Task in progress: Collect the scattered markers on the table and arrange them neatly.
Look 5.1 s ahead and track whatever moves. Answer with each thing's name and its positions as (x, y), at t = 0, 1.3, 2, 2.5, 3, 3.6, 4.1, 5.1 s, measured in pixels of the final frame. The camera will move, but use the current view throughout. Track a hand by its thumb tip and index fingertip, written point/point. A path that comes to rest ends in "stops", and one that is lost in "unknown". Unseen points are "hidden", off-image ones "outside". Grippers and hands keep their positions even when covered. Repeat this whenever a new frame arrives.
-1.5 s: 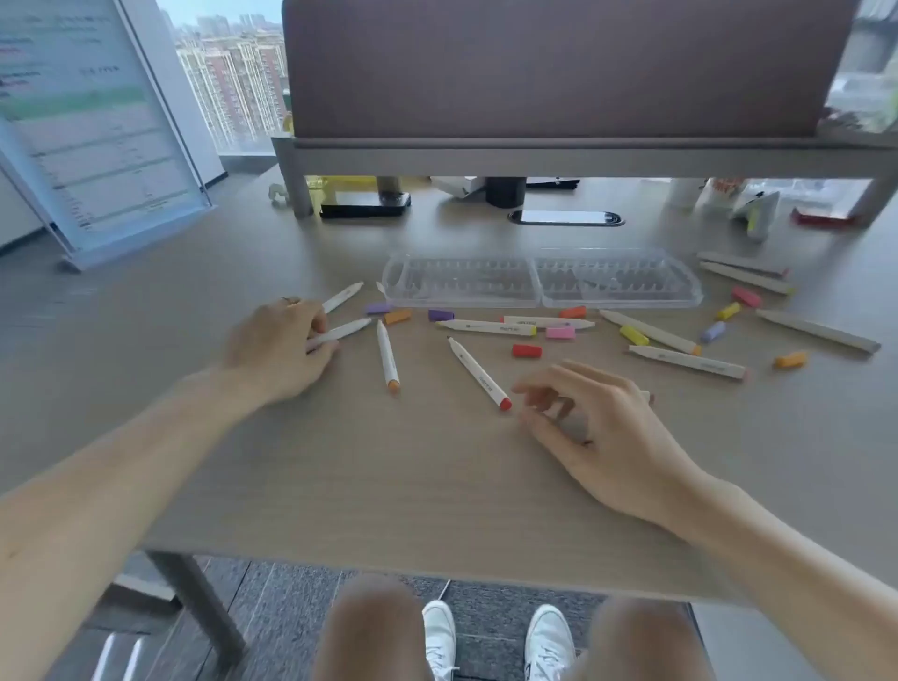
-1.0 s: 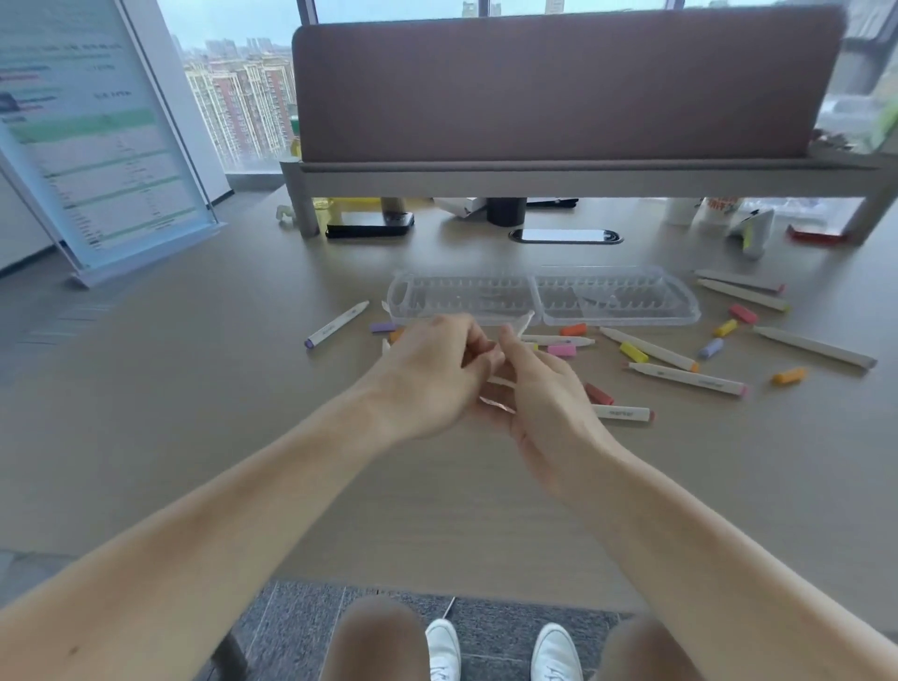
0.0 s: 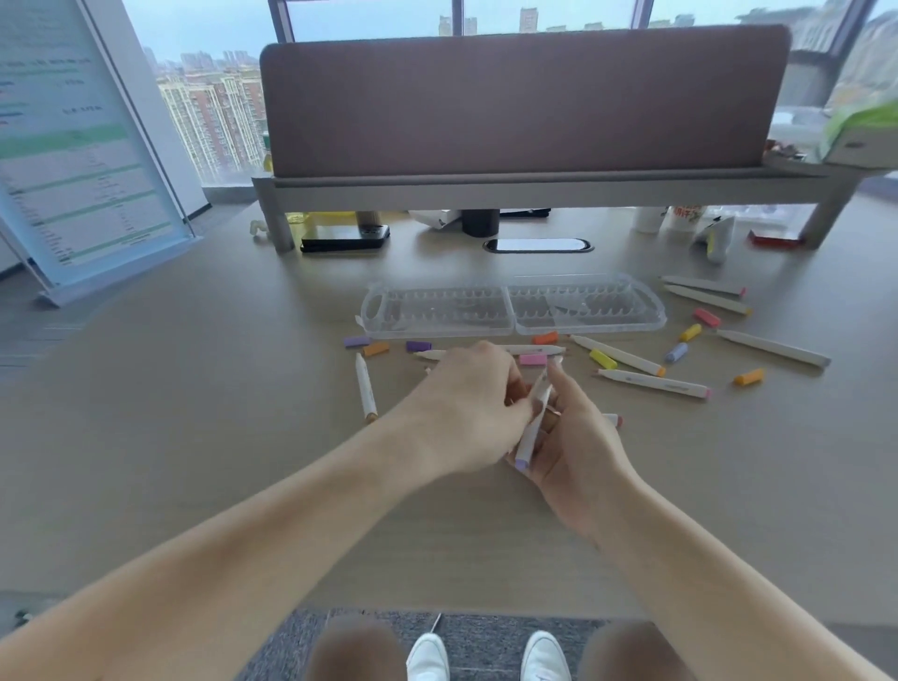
white marker with dark purple end: (533, 421) (618, 443) (673, 458) hidden hidden hidden hidden hidden
white marker with ochre end: (366, 388) (616, 438) (675, 450) (673, 453) (662, 449) hidden hidden hidden
white marker with red end: hidden (459, 407) (671, 451) (671, 456) (660, 455) (671, 455) (666, 453) hidden
white marker with dusty red end: (610, 420) (610, 420) (620, 424) (581, 448) (717, 427) (733, 446) (736, 446) (756, 441)
white marker with lemon yellow end: (465, 357) (465, 357) (465, 357) (465, 357) (465, 357) (487, 356) (634, 368) (689, 435)
left hand: (543, 394)/(526, 412) (461, 395)/(441, 414) (584, 396)/(565, 390) (553, 406)/(517, 405) (670, 405)/(652, 429) (465, 354)/(473, 352) (598, 364)/(599, 356) (511, 339)/(502, 340)
right hand: (538, 360)/(498, 388) (600, 392)/(585, 406) (649, 388)/(651, 407) (671, 388)/(654, 411) (686, 362)/(614, 388) (655, 391)/(660, 407) (681, 366)/(636, 406) (661, 385)/(653, 402)

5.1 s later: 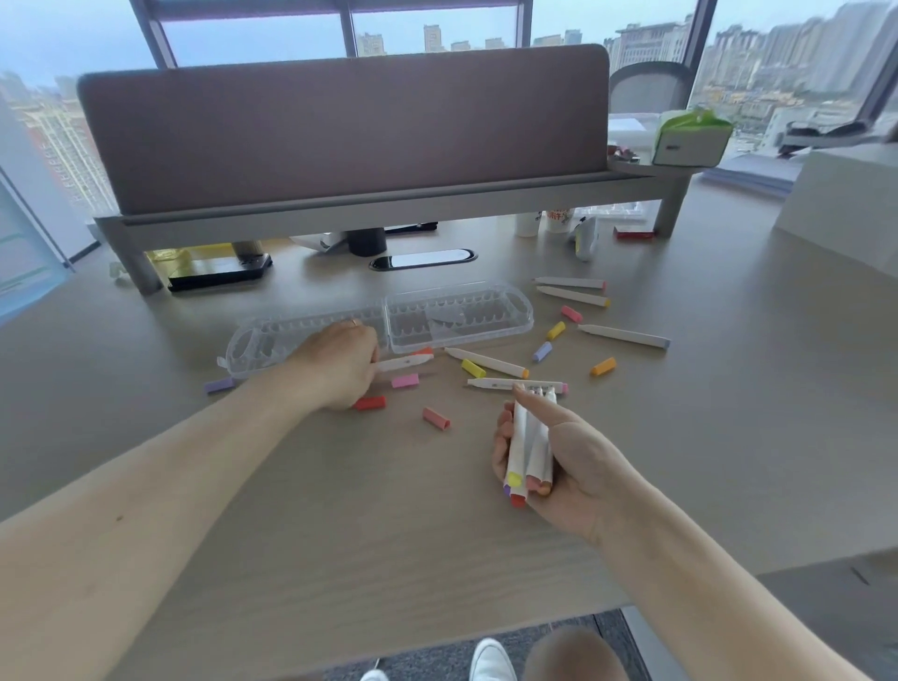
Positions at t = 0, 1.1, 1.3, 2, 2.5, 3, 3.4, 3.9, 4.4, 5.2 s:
white marker with red-orange end: (393, 365) (648, 427) (636, 421) (645, 424) (651, 426) (652, 421) (652, 418) hidden hidden (769, 396)
white marker with pink end: (518, 385) (537, 421) (533, 421) (668, 433) (668, 435) (671, 431) (676, 427) (741, 432) (771, 407) (784, 409)
white marker with orange end: (488, 362) (488, 362) (488, 362) (506, 364) (504, 366) (518, 371) (656, 375) (741, 392) (756, 381) (752, 393)
white marker with pale blue end: (624, 336) (624, 336) (624, 336) (624, 336) (624, 336) (624, 336) (624, 336) (624, 336) (636, 329) (672, 337)
left hand: (378, 361)/(370, 363) (519, 406)/(542, 411) (540, 414)/(508, 412) (514, 349)/(497, 368) (503, 360)/(487, 361) (507, 368)/(508, 377) (663, 361)/(633, 382) (595, 325)/(581, 333) (648, 318)/(619, 338) (675, 330)/(664, 349)
right hand: (502, 391)/(500, 408) (639, 359)/(628, 396) (657, 351)/(618, 392) (628, 387)/(645, 399) (648, 363)/(635, 392) (676, 352)/(636, 390) (705, 336)/(627, 376) (719, 353)/(706, 372) (737, 343)/(716, 357) (777, 332)/(748, 364)

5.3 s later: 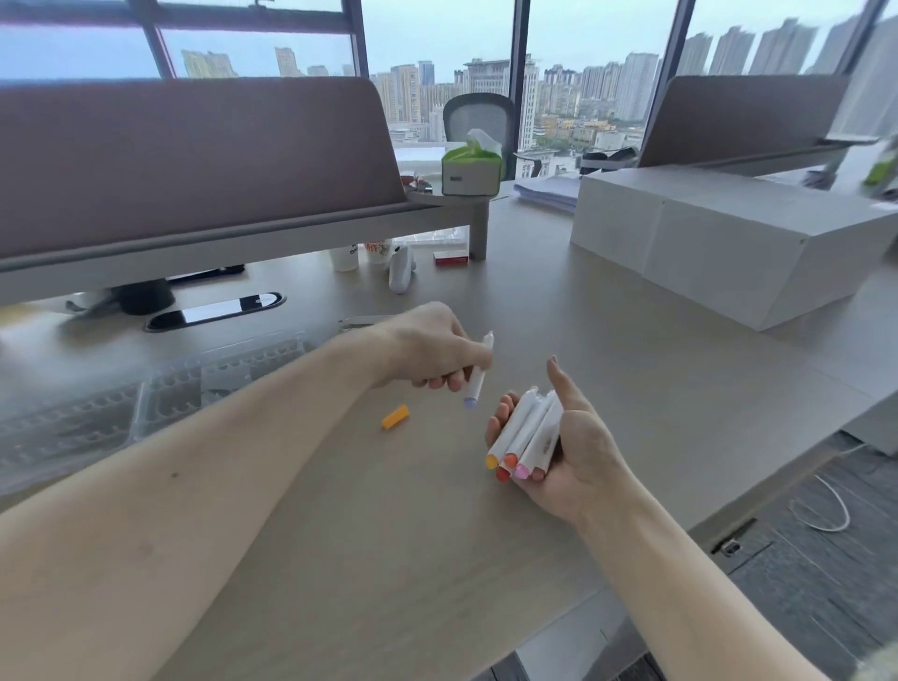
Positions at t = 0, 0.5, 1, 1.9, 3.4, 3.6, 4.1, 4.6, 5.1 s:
white marker with pink end: (539, 440) (533, 439) (529, 437) (529, 430) (527, 435) (516, 446) hidden hidden hidden
white marker with pale blue end: (478, 369) (510, 425) (505, 421) (510, 412) (505, 422) (492, 433) hidden hidden hidden
white marker with golden yellow end: (376, 337) (388, 335) (420, 342) (489, 366) (517, 427) (501, 439) hidden hidden hidden
white marker with coral pink end: (368, 322) (368, 322) (368, 322) hidden (449, 395) (477, 394) (323, 483) hidden hidden
left hand: (486, 363)/(472, 387) (380, 342)/(379, 338) (420, 342)/(436, 346) (493, 366)/(484, 370) (450, 392)/(454, 372) (476, 395)/(469, 374) (187, 520)/(176, 515) outside outside
right hand: (540, 353)/(508, 396) (498, 392)/(508, 412) (497, 376)/(505, 397) (526, 341)/(508, 380) (499, 368)/(508, 387) (488, 364)/(482, 396) (292, 455)/(316, 458) outside outside

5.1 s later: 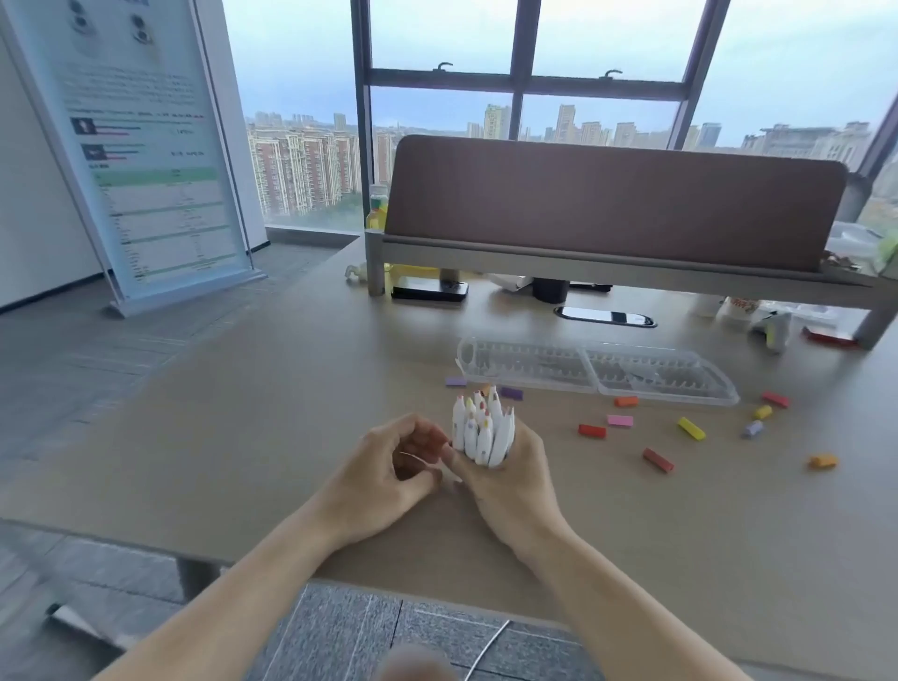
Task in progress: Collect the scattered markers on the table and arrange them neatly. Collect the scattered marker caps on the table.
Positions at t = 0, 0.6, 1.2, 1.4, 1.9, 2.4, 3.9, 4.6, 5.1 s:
white marker with lavender end: hidden hidden (533, 474) (537, 487) (533, 485) (529, 483) (531, 493) stops
lavender marker cap: (456, 381) (456, 381) (456, 381) (456, 381) (456, 381) (456, 381) (451, 382) (547, 420) (553, 429)
ochre marker cap: (485, 391) (485, 391) (485, 391) (485, 391) (485, 391) (485, 391) (485, 391) (516, 385) (539, 380)
left hand: (437, 471)/(446, 451) (450, 479)/(446, 460) (475, 524)/(471, 450) (481, 543)/(492, 451) (491, 527)/(495, 443) (497, 536)/(500, 448) (456, 384)/(461, 376) (534, 365)/(520, 375) (547, 379)/(546, 390)
right hand: (442, 453)/(465, 448) (448, 465)/(466, 476) (500, 480)/(542, 481) (494, 529)/(501, 437) (492, 525)/(481, 468) (501, 528)/(495, 479) (551, 398)/(529, 408) (586, 379)/(551, 378) (592, 380)/(564, 386)

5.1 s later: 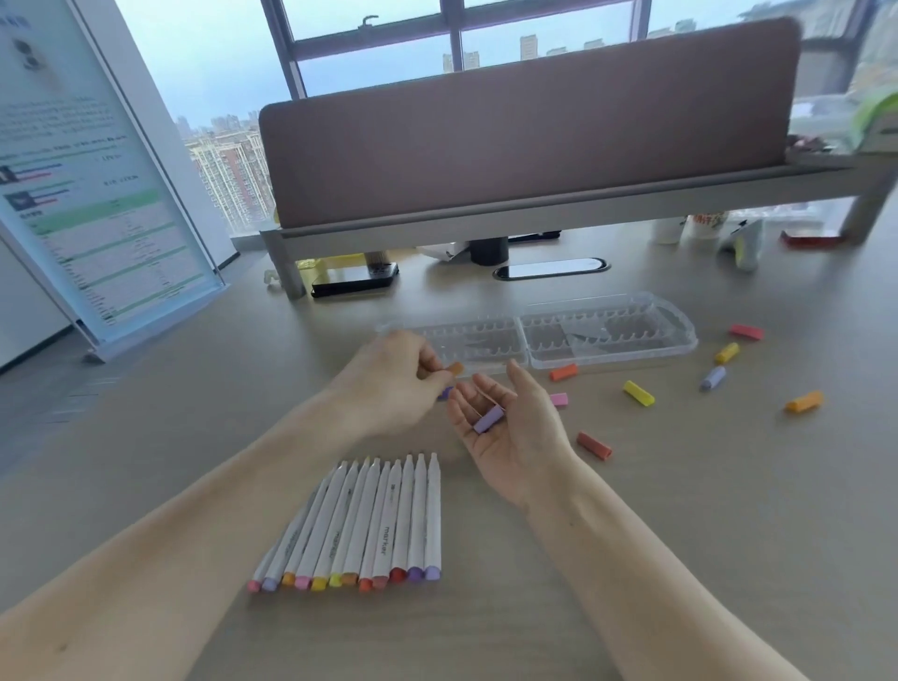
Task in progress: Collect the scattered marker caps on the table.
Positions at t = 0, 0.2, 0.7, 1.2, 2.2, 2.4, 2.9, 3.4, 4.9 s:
lavender marker cap: (488, 418) (499, 410) (573, 415) hidden hidden hidden hidden hidden hidden
ochre marker cap: (450, 371) (503, 398) (569, 426) (651, 424) hidden hidden hidden hidden hidden
dark purple marker cap: (446, 393) (446, 393) (528, 358) (644, 408) (719, 421) (736, 425) (751, 431) (733, 422) hidden
red marker cap: (515, 422) (515, 422) (515, 422) (528, 417) (751, 455) (773, 461) (786, 465) (790, 456) hidden
dusty red marker cap: (595, 447) (595, 447) (595, 447) (595, 447) (742, 444) (763, 446) hidden hidden hidden
pink marker cap: (558, 400) (558, 400) (558, 400) (558, 400) (558, 400) (612, 406) (769, 425) (773, 422) hidden
red-orange marker cap: (563, 372) (563, 372) (563, 372) (563, 372) (563, 372) (563, 372) (634, 369) (728, 365) outside
lemon yellow marker cap: (638, 393) (638, 393) (638, 393) (638, 393) (638, 393) (638, 393) (638, 393) hidden outside
pale blue marker cap: (713, 378) (713, 378) (713, 378) (713, 378) (713, 378) (713, 378) (713, 378) (713, 378) (860, 422)
left hand: (448, 372)/(445, 387) (460, 352)/(457, 362) (535, 361)/(524, 370) (537, 418)/(527, 412) (617, 367)/(614, 359) (567, 401)/(561, 398) (598, 365)/(587, 359) (742, 362)/(718, 370) (876, 343)/(856, 357)
right hand: (504, 362)/(469, 377) (506, 376)/(494, 373) (579, 371)/(553, 377) (645, 388)/(643, 384) (770, 401)/(752, 400) (788, 401)/(775, 405) (773, 405)/(778, 406) (804, 392)/(765, 389) outside

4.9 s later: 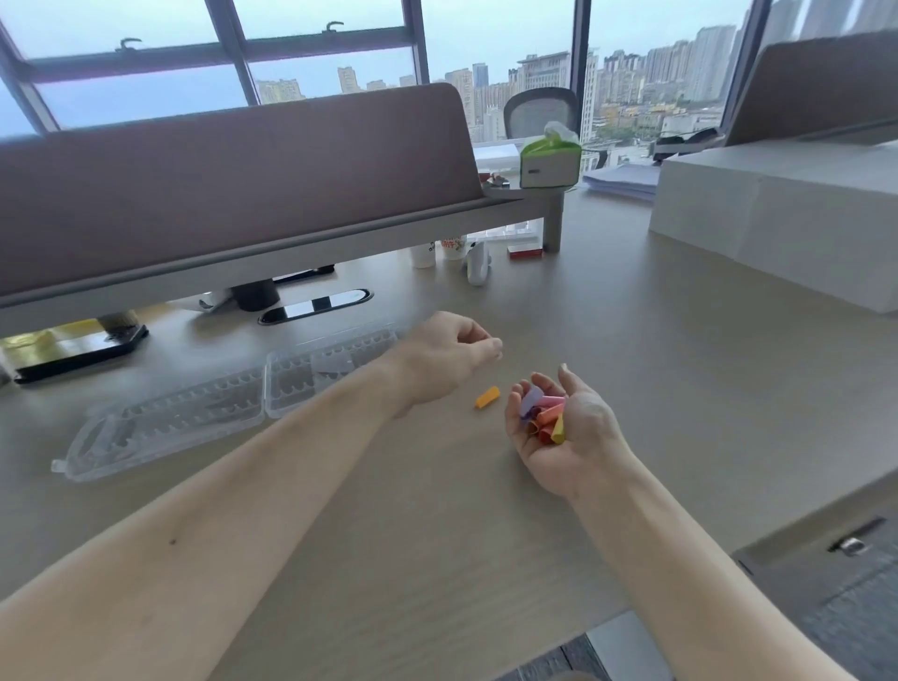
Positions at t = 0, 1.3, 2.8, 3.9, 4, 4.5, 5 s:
red-orange marker cap: (549, 416) hidden hidden hidden hidden hidden (37, 539)
lemon yellow marker cap: (558, 428) (580, 416) hidden hidden hidden hidden (84, 554)
pale blue marker cap: (530, 402) (560, 399) (541, 402) hidden hidden hidden (35, 551)
orange marker cap: (487, 397) (556, 389) hidden hidden hidden hidden (14, 550)
left hand: (498, 345)/(492, 357) (504, 344)/(495, 357) (435, 340)/(433, 352) outside outside outside outside
right hand: (553, 364)/(530, 379) (584, 354)/(556, 362) (512, 378)/(522, 372) (5, 554)/(21, 542) outside/(16, 542) outside/(1, 546) (38, 464)/(28, 472)

